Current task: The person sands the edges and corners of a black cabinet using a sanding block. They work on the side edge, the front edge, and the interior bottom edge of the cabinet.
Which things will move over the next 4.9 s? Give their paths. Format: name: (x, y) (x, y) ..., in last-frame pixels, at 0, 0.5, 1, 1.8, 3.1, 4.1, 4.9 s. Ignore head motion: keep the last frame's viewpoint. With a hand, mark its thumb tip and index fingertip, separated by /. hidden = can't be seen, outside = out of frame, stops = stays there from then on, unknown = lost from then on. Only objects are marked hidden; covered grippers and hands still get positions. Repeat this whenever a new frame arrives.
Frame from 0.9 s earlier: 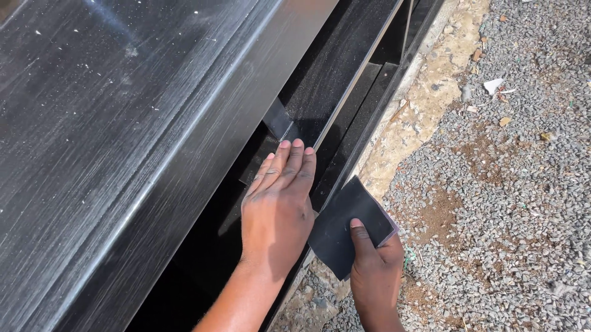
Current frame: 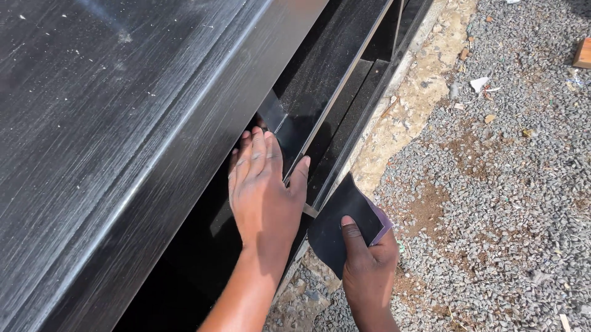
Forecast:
black sandpaper sheet with purple backing: (345, 225) (329, 217) (291, 202) (285, 203) (326, 228) (307, 194) (305, 199)
left hand: (305, 160)/(271, 136) (297, 178)/(302, 152) (279, 165)/(298, 145) (278, 166)/(295, 147) (297, 171)/(302, 143) (281, 166)/(298, 141) (276, 165)/(297, 140)
right hand: (346, 219)/(352, 206) (330, 219)/(329, 210) (281, 220)/(287, 195) (280, 222)/(285, 193) (347, 216)/(342, 205) (296, 171)/(300, 177) (296, 174)/(302, 177)

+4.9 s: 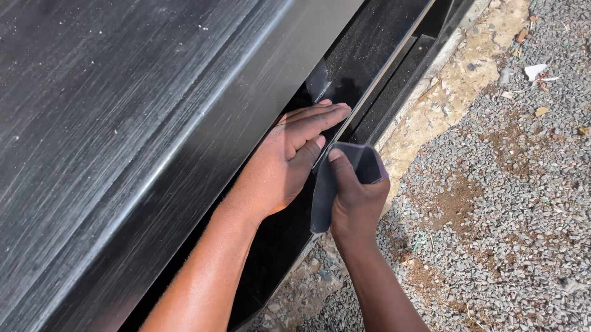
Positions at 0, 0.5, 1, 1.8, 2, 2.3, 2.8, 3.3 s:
black sandpaper sheet with purple backing: (342, 179) (324, 198) (311, 230) hidden hidden hidden hidden hidden
left hand: (318, 139)/(345, 112) (323, 142)/(349, 110) (330, 151)/(345, 110) unknown
right hand: (336, 151)/(340, 155) (318, 167)/(324, 158) (293, 209)/(310, 219) unknown

